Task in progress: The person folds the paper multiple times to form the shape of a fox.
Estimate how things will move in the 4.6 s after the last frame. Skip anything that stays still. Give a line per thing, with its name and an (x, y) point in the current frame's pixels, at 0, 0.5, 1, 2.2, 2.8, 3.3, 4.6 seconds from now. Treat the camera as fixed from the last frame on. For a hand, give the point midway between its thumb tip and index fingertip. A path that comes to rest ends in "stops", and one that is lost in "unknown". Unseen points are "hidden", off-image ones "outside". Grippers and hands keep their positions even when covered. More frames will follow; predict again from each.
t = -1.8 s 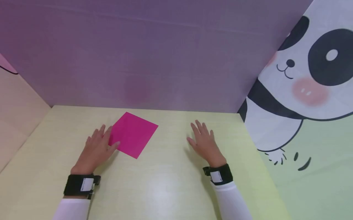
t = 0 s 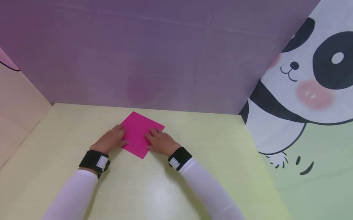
bright pink origami paper: (139, 134) (149, 136) (157, 137) (159, 137) (159, 137) (159, 136) (160, 139)
left hand: (128, 139) (138, 142) (149, 141) (152, 130) (152, 123) (151, 121) (155, 127)
right hand: (147, 143) (157, 145) (166, 147) (167, 155) stops

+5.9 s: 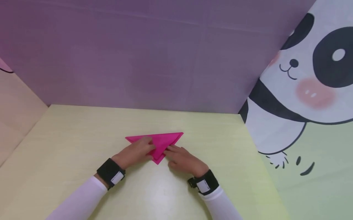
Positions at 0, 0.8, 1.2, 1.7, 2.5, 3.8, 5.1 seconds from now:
left hand: (155, 156) (154, 155) (154, 155) (153, 155) (155, 155) (158, 149) (157, 149)
right hand: (166, 155) (162, 155) (162, 155) (162, 154) (162, 149) (162, 143) (167, 140)

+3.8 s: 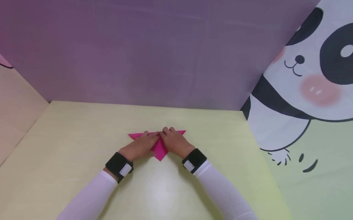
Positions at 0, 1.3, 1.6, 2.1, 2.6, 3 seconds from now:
right hand: (163, 139) (169, 136) (173, 135) (185, 133) (178, 132) (163, 138)

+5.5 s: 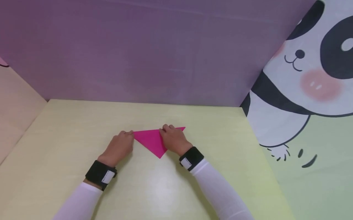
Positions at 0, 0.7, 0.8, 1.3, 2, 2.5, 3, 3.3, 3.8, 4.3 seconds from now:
bright pink origami paper: (157, 140) (157, 139) (157, 139) (160, 139) (162, 137) (163, 134) (158, 133) (156, 133) (151, 131) (156, 128)
left hand: (132, 138) (142, 130) (149, 131) (157, 128) (163, 126) (166, 127) (160, 127) (156, 125) (149, 124) (157, 124)
right hand: (163, 136) (162, 135) (162, 135) (163, 134) (167, 127) (168, 126) (177, 126) (184, 126) (192, 124) (180, 121)

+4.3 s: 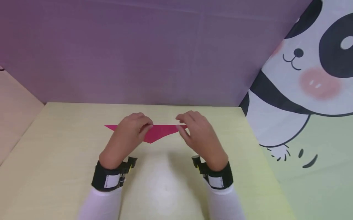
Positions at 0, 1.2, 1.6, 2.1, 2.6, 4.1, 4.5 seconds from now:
bright pink origami paper: (153, 131) (162, 136) (164, 133) (168, 134) (166, 134) (163, 140) (164, 139)
left hand: (154, 128) (159, 132) (146, 129) (130, 125) (146, 126) (147, 131) (147, 129)
right hand: (178, 124) (169, 132) (175, 129) (178, 128) (176, 129) (183, 132) (182, 131)

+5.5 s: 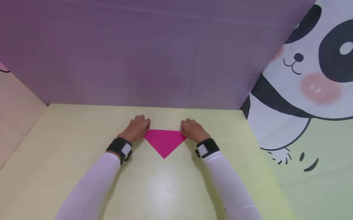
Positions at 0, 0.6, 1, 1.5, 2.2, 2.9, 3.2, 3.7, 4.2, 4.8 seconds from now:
left hand: (149, 129) (159, 145) (162, 151) (163, 147) (163, 144) (163, 139) (164, 135) stops
right hand: (184, 130) (172, 143) (168, 151) (166, 147) (170, 145) (172, 138) (172, 138) (172, 136) (172, 135) (171, 138)

